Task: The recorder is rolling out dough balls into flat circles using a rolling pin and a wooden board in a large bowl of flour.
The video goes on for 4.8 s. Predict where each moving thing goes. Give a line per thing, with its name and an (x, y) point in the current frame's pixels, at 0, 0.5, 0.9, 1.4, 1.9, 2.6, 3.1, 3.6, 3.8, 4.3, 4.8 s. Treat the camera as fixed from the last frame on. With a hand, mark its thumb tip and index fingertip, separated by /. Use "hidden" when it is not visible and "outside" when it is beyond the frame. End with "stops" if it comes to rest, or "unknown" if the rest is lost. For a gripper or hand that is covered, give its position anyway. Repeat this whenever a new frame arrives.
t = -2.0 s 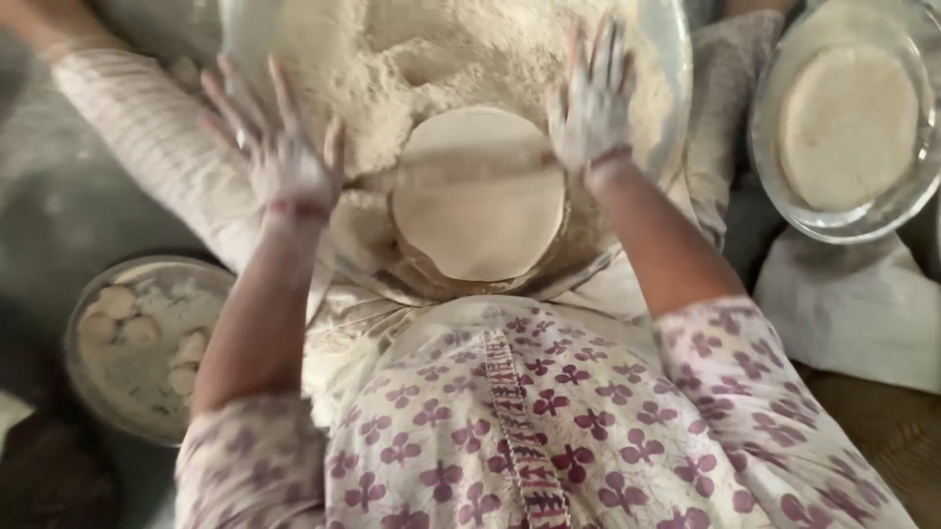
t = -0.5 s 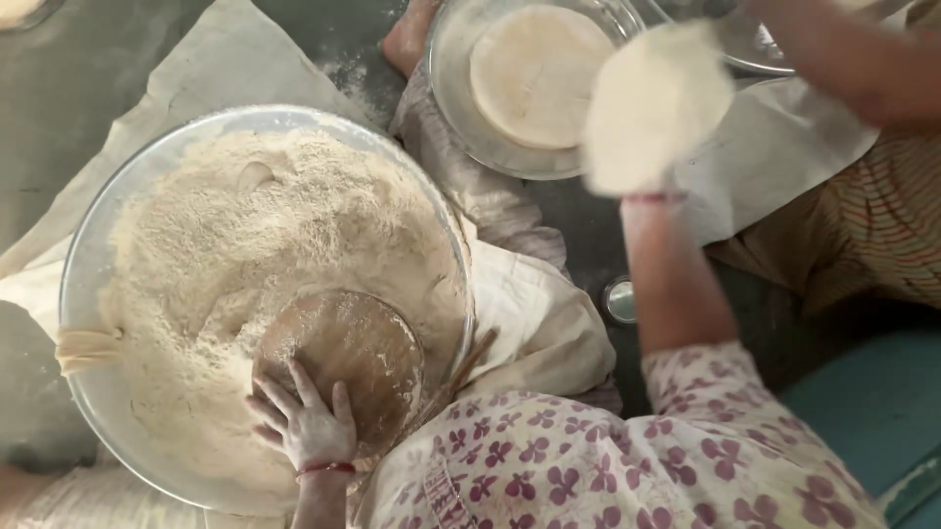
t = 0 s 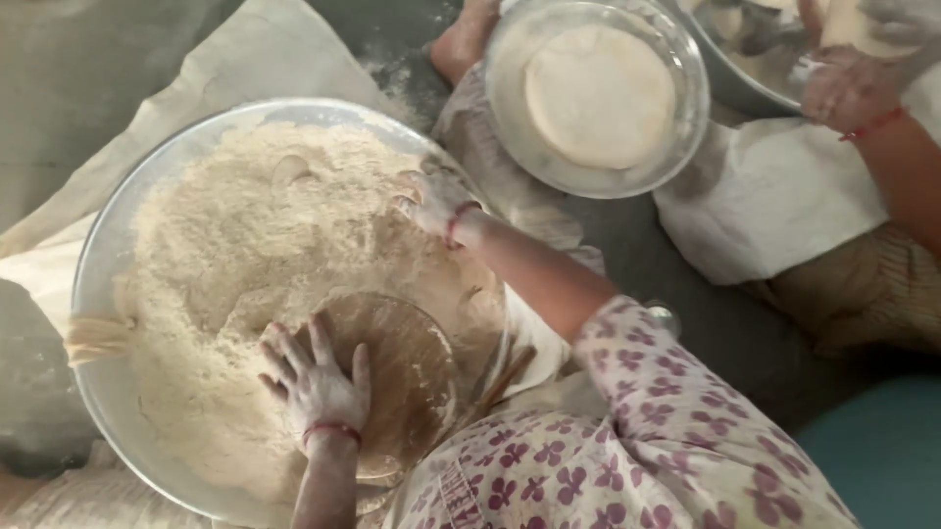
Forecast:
wooden rolling pin: (478, 404) (478, 404) (478, 404) (478, 404) (372, 498) (381, 471) (400, 402) (360, 370) (318, 342) (301, 333) (298, 335)
flat dough circle: hidden hidden hidden hidden hidden hidden hidden (362, 343) (345, 328) (340, 330) (345, 338)
left hand: (364, 349)/(310, 314) (379, 327)/(328, 294) (382, 328)/(332, 295) (366, 329)/(317, 298) (351, 492)/(341, 479) (369, 510)/(344, 486) (367, 439)/(354, 426) (304, 414)/(244, 378) (255, 389)/(190, 360) (237, 374)/(175, 339) (222, 366)/(163, 336)
right hand: (396, 205)/(394, 180) (265, 272)/(236, 240) (389, 235)/(393, 210) (437, 264)/(429, 246) (436, 264)/(423, 248) (310, 365)/(283, 335) (338, 365)/(308, 321) (411, 270)/(426, 258) (400, 252)/(423, 250) (387, 236)/(407, 237) (387, 243)/(408, 245)

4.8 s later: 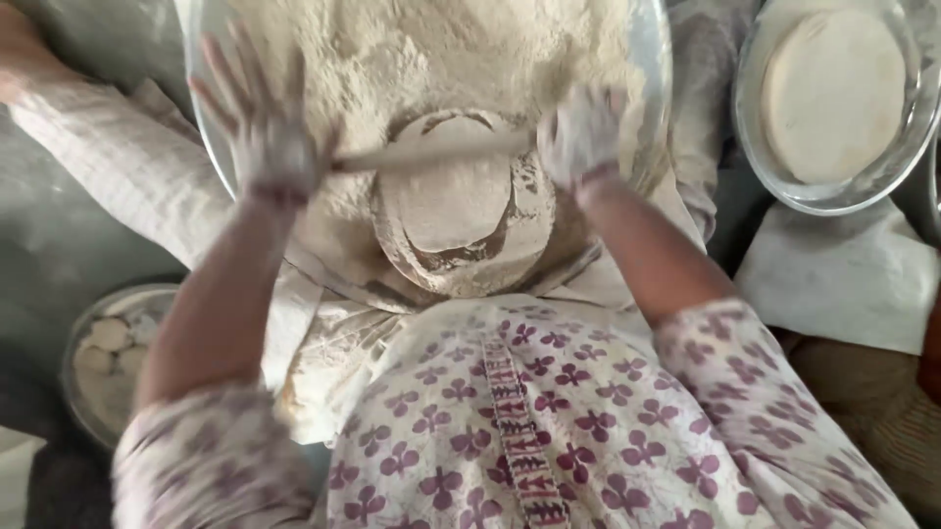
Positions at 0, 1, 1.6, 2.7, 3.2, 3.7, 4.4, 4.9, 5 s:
wooden rolling pin: (437, 151) (477, 272) (468, 296) (462, 289) (440, 134) (462, 296) (538, 308) stops
flat dough circle: (453, 184) (464, 196) (439, 214) (446, 185) (458, 211) (443, 188) (489, 203) outside outside
left hand: (348, 130)/(306, 56) (411, 306)/(410, 267) (414, 324)/(420, 295) (399, 309)/(403, 279) (342, 83)/(274, 18) (411, 289)/(411, 289) (492, 242)/(495, 207) (427, 212)/(404, 159) (439, 209)/(415, 150)
right hand: (548, 122)/(563, 139) (494, 208)/(502, 141) (421, 240)/(403, 182) (409, 222)/(406, 149) (542, 53)/outside (515, 212)/(536, 159) (465, 222)/(460, 221) (864, 154)/(903, 140) (840, 116)/(892, 94)

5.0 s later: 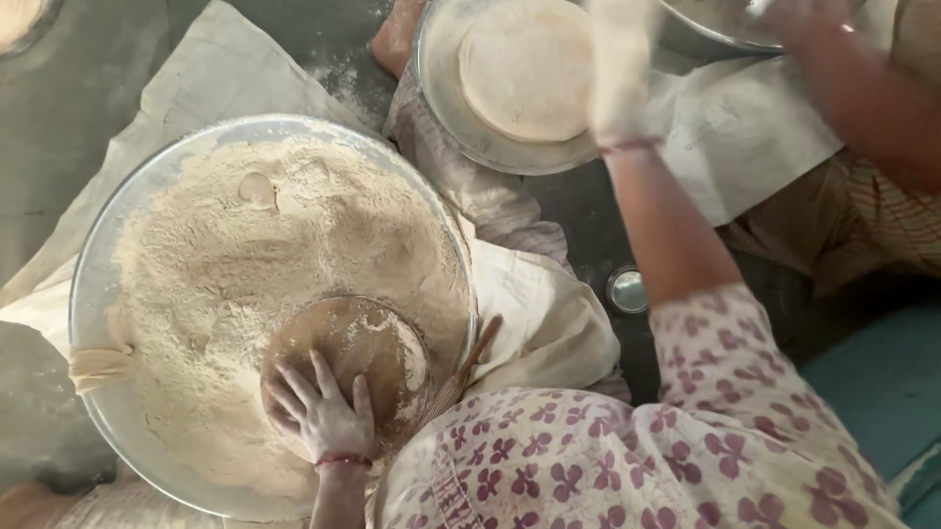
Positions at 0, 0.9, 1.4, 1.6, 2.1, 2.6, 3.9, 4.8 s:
wooden rolling pin: (444, 394) (444, 394) (444, 394) (444, 394) (414, 479) (390, 508) (314, 334) (333, 350)
flat dough circle: (623, 62) (523, 107) stops
left hand: (357, 376)/(308, 352) (376, 353)/(321, 323) (370, 354)/(316, 327) (370, 353)/(317, 327) (392, 486)/(376, 469) (395, 528)/(372, 519) (283, 383)/(233, 358) (264, 373)/(200, 358)
right hand: (544, 90)/(558, 52) (328, 222)/(317, 204) (397, 249)/(383, 243) (421, 234)/(409, 219) (435, 234)/(406, 229) (361, 335)/(337, 330) (381, 241)/(398, 234) (400, 237)/(420, 232)

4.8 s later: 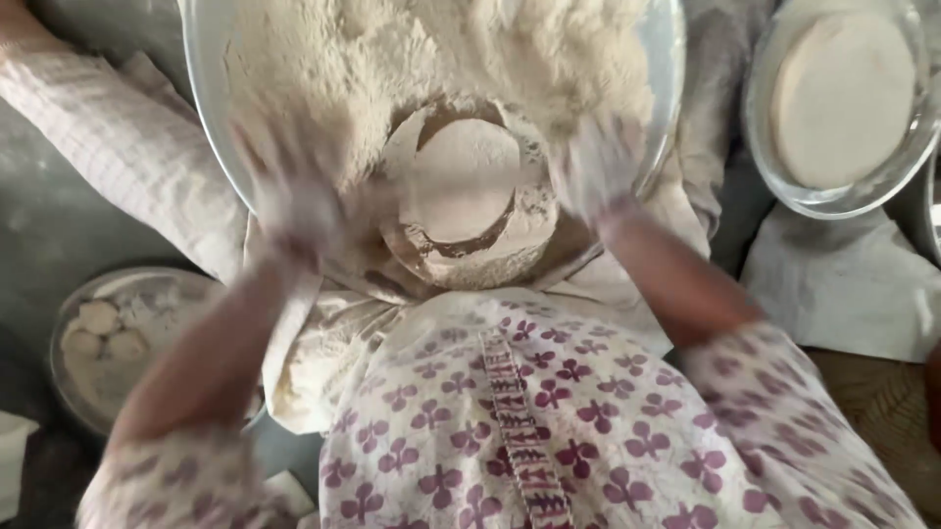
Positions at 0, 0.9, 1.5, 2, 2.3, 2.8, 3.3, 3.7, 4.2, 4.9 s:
wooden rolling pin: (448, 191) (474, 276) (445, 329) (454, 233) (463, 189) (481, 318) (471, 137) (463, 228) (458, 302) (618, 348)
flat dough circle: (465, 181) (468, 202) (485, 223) (461, 221) (465, 214) (457, 206) (482, 212) (461, 184) (463, 208) (497, 209)
left hand: (373, 155)/(327, 87) (415, 280)/(388, 221) (386, 349)/(380, 318) (387, 222)/(339, 148) (385, 155)/(341, 85) (409, 328)/(416, 297) (378, 89)/(332, 17) (385, 224)/(359, 163) (369, 279)/(354, 248) (529, 283)/(524, 225)
right hand: (565, 141)/(583, 153) (584, 239)/(594, 243) (465, 239)/(443, 185) (558, 168)/(585, 108) (560, 141)/(587, 92) (424, 250)/(405, 183) (574, 80)/(614, 24) (566, 219)/(594, 172) (524, 246)/(559, 196) (494, 239)/(480, 223)

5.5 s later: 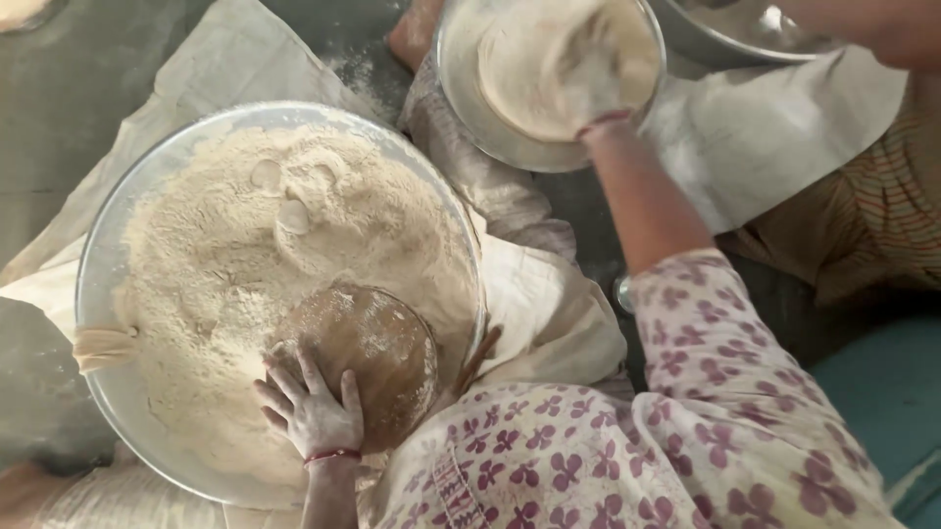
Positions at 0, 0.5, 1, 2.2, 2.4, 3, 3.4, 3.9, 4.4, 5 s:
wooden rolling pin: (448, 394) (448, 394) (448, 394) (448, 394) (448, 394) (318, 523) (333, 465) (283, 342) (276, 332) (320, 376)
flat dough circle: (566, 62) (546, 86) stops
flat dough circle: (293, 216) hidden hidden hidden hidden hidden hidden (359, 331) (356, 324) (350, 338)
left hand: (350, 374)/(299, 348) (365, 354)/(306, 323) (362, 340)/(306, 310) (354, 354)/(302, 323) (360, 444)/(328, 421) (358, 518)/(334, 506) (370, 470)/(345, 449) (257, 377)/(201, 351) (226, 360)/(160, 344) (298, 407)/(243, 381)
right hand: (522, 92)/(548, 59) (293, 239)/(275, 211) (375, 230)/(378, 200) (436, 223)/(439, 225) (443, 261)/(432, 252) (341, 334)/(336, 323) (322, 380)/(269, 353) (352, 237)/(346, 208) (364, 236)/(395, 229) (397, 246)/(410, 242)

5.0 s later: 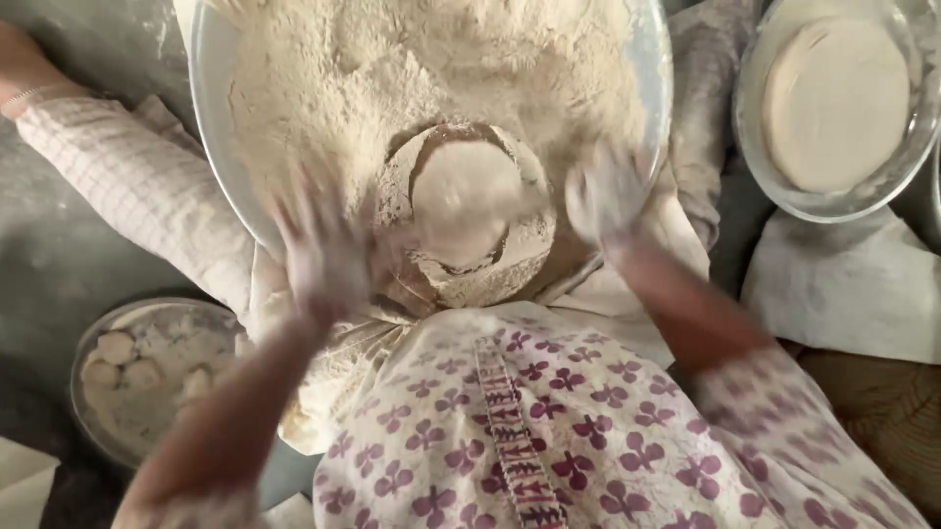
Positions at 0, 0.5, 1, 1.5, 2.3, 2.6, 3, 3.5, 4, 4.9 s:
wooden rolling pin: (463, 223) (469, 242) (473, 214) (458, 302) (445, 154) (470, 247) (470, 316) (473, 136) (469, 282) hidden
flat dough circle: (465, 201) (461, 205) (454, 212) (436, 227) (448, 218) (455, 235) (448, 227) (478, 210) (444, 211) (608, 181)
left hand: (397, 228)/(361, 163) (405, 243)/(378, 182) (406, 224)/(366, 158) (385, 350)/(382, 317) (345, 116)/(286, 52) (406, 268)/(374, 208) (412, 341)/(410, 307) (373, 98)/(313, 23) (396, 301)/(386, 288) (580, 264)/(590, 194)
right hand: (570, 158)/(579, 163) (567, 182)/(575, 180) (559, 180)/(573, 182) (412, 213)/(397, 142) (534, 77)/(567, 12) (549, 214)/(558, 163) (437, 265)/(400, 210) (579, 71)/(619, 4) (527, 221)/(548, 181) (640, 177)/(631, 155)

